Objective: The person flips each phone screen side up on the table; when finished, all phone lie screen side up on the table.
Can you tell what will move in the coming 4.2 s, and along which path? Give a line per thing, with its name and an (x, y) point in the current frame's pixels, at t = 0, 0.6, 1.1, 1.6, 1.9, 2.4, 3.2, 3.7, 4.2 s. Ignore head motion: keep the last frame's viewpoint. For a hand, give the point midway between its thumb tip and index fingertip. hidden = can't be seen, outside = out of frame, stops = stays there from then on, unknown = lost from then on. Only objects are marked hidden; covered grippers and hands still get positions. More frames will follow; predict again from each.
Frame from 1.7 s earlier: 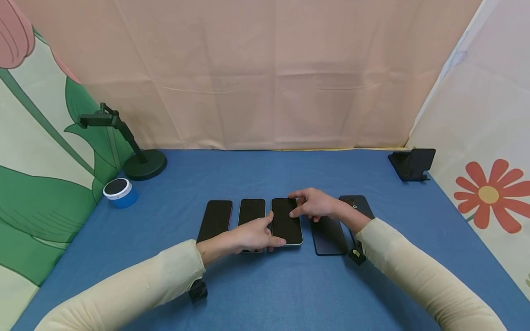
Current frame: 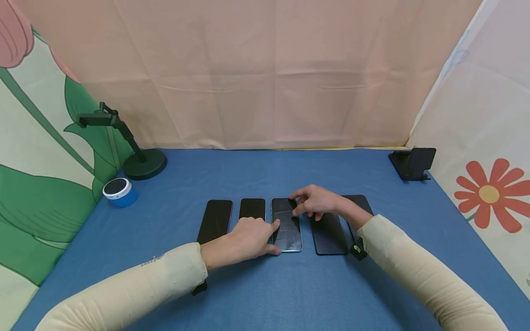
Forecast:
left hand: (277, 238) (277, 238) (287, 231) (309, 227) (315, 233) stops
right hand: (286, 206) (287, 206) (293, 202) (316, 193) (324, 195) stops

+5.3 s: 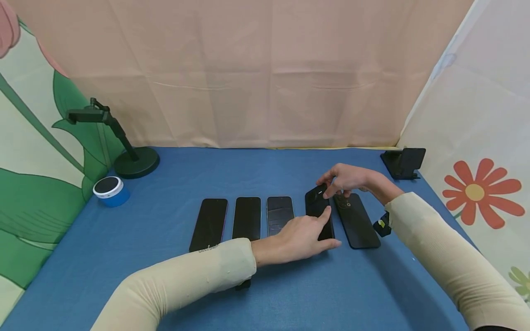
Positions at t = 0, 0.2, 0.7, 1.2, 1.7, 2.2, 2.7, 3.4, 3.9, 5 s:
dark navy phone: (320, 213) (318, 213) (318, 213) (312, 210) (309, 210) (312, 209) (316, 208) (317, 216) (316, 218) (315, 223)
left hand: (332, 224) (330, 223) (329, 222) (310, 216) (295, 210) (297, 211) (302, 209) (304, 220) (304, 222) (304, 228)
right hand: (322, 196) (318, 195) (315, 188) (313, 176) (324, 181) (322, 187) (321, 189) (316, 197) (314, 200) (314, 203)

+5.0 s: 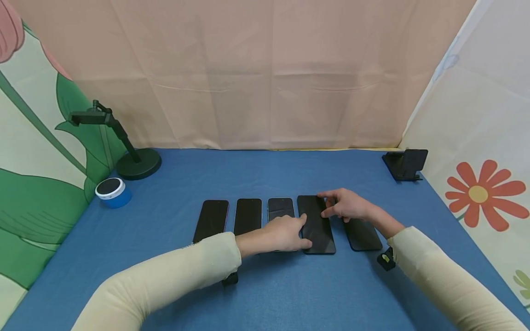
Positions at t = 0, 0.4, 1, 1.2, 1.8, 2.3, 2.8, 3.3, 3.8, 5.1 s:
left hand: (305, 229) (309, 236) (308, 236) (308, 236) (309, 235) (340, 230) (348, 233) (349, 233) (349, 234) (354, 232)
right hand: (315, 204) (316, 204) (315, 203) (315, 203) (317, 201) (344, 192) (350, 193) (348, 193) (346, 191) (351, 196)

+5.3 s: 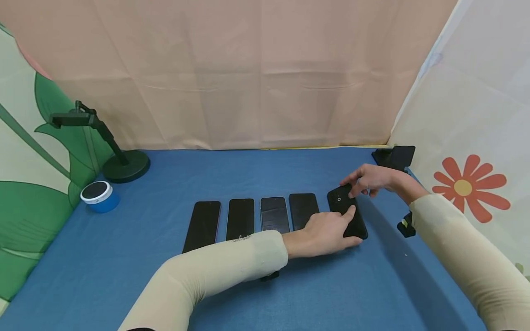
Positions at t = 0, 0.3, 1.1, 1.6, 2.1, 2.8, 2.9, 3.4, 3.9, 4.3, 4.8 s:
black phone with round back logo: (348, 212) (347, 210) (343, 206) (337, 208) (339, 202) (341, 205) (341, 206) (341, 216) (341, 218) stops
left hand: (355, 225) (362, 222) (350, 213) (328, 205) (325, 201) (329, 206) (328, 207) (329, 217) (329, 220) (331, 224) (336, 234)
right hand: (340, 190) (339, 190) (336, 179) (347, 171) (344, 185) (340, 186) (339, 188) (338, 198) stops

